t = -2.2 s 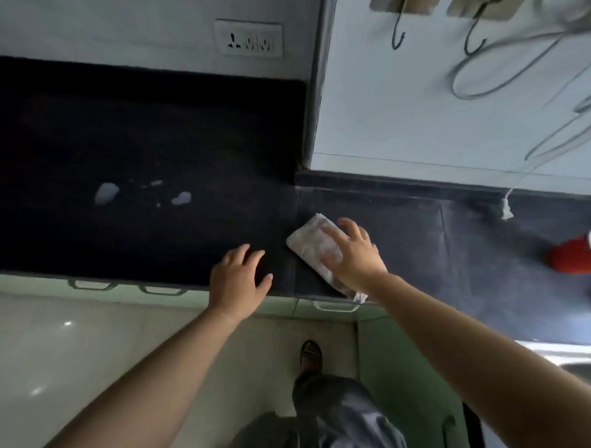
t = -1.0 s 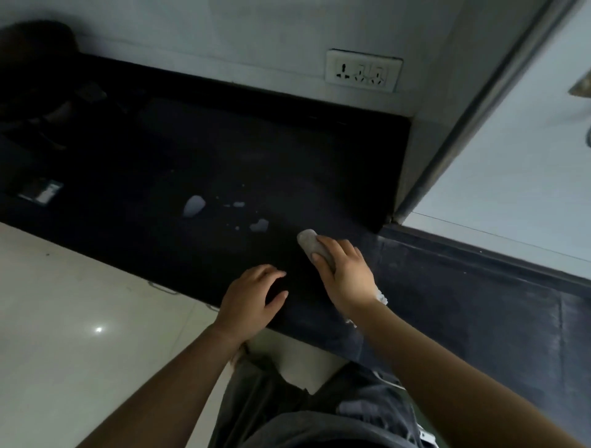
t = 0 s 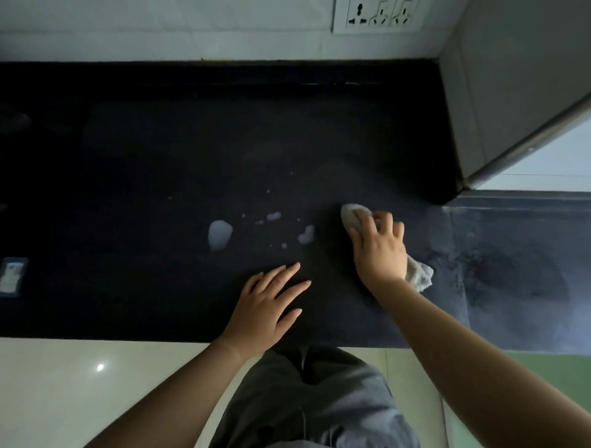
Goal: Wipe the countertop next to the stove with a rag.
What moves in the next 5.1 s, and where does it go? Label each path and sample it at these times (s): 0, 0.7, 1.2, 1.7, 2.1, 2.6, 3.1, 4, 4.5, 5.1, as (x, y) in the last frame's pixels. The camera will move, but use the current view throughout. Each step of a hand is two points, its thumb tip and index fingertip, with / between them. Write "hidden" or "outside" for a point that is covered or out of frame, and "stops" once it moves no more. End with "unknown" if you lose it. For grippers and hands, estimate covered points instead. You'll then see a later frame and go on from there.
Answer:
grey cloth rag: (374, 238) (340, 231) (298, 244) (264, 228) (289, 187) (285, 156) (274, 156) (171, 223) (167, 237) (182, 264)
left hand: (298, 309)/(306, 282) (292, 300)/(300, 275) (186, 227)/(191, 207) (177, 222)/(184, 201) (178, 222)/(185, 200) (178, 221)/(186, 200) (178, 222)/(185, 201) (112, 227)/(112, 205) (115, 233)/(122, 212) (118, 276)/(130, 251)
right hand: (355, 226)/(362, 210) (315, 229)/(324, 207) (275, 236)/(289, 220) (244, 219)/(259, 206) (269, 170)/(286, 162) (263, 142)/(278, 130) (251, 146)/(261, 134) (145, 225)/(153, 209) (140, 235)/(150, 219) (157, 259)/(170, 242)

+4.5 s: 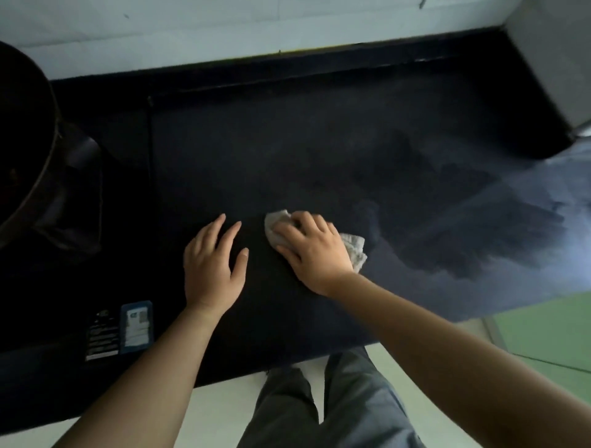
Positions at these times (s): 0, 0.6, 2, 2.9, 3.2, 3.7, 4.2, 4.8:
grey cloth rag: (307, 240) (337, 265) (268, 237) (349, 229) (319, 266) (323, 254) (326, 271) (251, 394)
left hand: (244, 250)/(237, 226) (264, 295)/(261, 266) (191, 288)/(174, 269) (262, 324)/(240, 301) (265, 325)/(241, 303) (265, 324)/(241, 304) (270, 345)/(247, 321) outside
right hand: (280, 244)/(279, 226) (309, 265)/(311, 245) (251, 259)/(240, 245) (324, 236)/(320, 220) (297, 280)/(289, 262) (297, 263)/(289, 242) (303, 289)/(289, 269) (223, 384)/(214, 369)

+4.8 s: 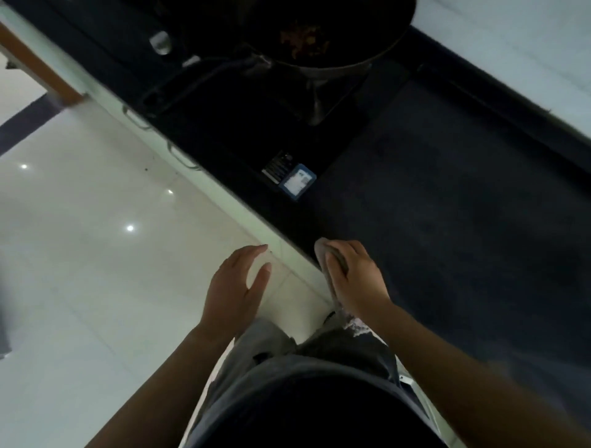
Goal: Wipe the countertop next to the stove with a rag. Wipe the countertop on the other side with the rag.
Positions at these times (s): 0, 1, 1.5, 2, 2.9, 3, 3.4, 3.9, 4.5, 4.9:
grey cloth rag: (332, 275) (0, 135) outside outside outside outside outside outside outside outside
left hand: (268, 265)/(268, 247) outside outside outside outside outside outside outside outside outside
right hand: (328, 253)/(324, 243) outside outside outside outside outside outside outside outside outside

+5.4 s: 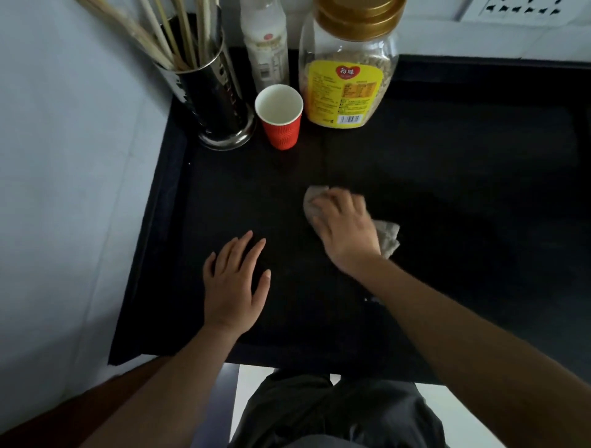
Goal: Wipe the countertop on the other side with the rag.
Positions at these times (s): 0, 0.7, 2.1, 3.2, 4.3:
grey cloth rag: (344, 222) (320, 245) (344, 289) (450, 303) (454, 249)
left hand: (266, 271)/(261, 243) (266, 270)/(260, 243) (233, 276)/(236, 249) (351, 281)/(351, 254) (391, 248)/(378, 219)
right hand: (317, 216)/(317, 199) (291, 243)/(290, 224) (321, 269)/(328, 253) (421, 289)/(424, 272) (428, 252)/(418, 236)

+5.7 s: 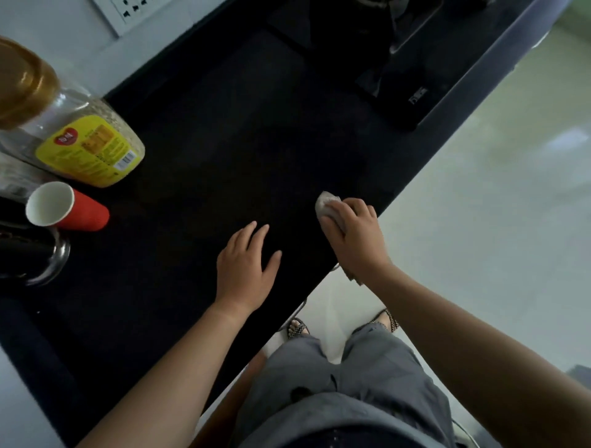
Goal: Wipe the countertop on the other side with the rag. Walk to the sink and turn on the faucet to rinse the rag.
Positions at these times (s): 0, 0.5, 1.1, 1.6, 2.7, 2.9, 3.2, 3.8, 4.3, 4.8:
grey cloth rag: (336, 226) (541, 313) outside outside outside outside outside outside outside outside
left hand: (277, 251)/(266, 226) (455, 267)/(440, 247) outside outside outside outside outside outside outside outside
right hand: (325, 217)/(327, 203) (551, 271)/(535, 264) outside outside outside outside outside outside outside outside

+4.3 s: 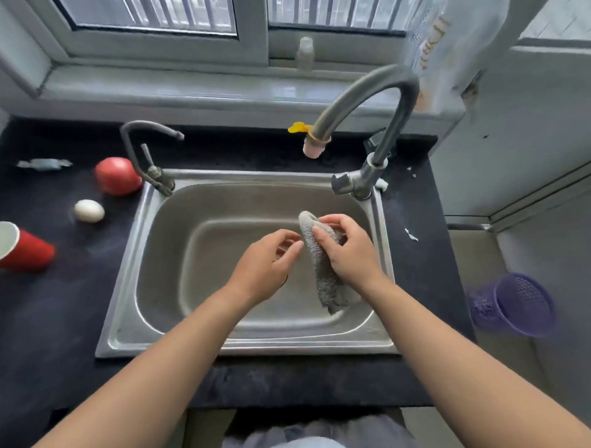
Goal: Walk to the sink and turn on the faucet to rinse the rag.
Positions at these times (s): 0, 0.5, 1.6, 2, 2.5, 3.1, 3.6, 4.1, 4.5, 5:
grey cloth rag: (321, 260) (284, 220) (293, 201) (295, 201) (288, 214) (286, 221) (292, 237) (290, 220) (277, 227) (295, 221)
left hand: (300, 243)/(303, 239) (281, 217)/(284, 208) (293, 196)/(293, 189) (295, 215)/(292, 209) (287, 206)/(279, 200) (274, 220)/(271, 210) (285, 206)/(296, 216) (268, 202)/(264, 219) (272, 249)/(262, 228) (276, 236)/(279, 228)
right hand: (315, 227)/(318, 222) (350, 181)/(364, 173) (335, 177)/(335, 177) (295, 197)/(300, 201) (290, 200)/(285, 197) (298, 220)/(294, 217) (294, 200)/(296, 220) (308, 221)/(308, 231) (288, 200)/(281, 209) (321, 204)/(310, 211)

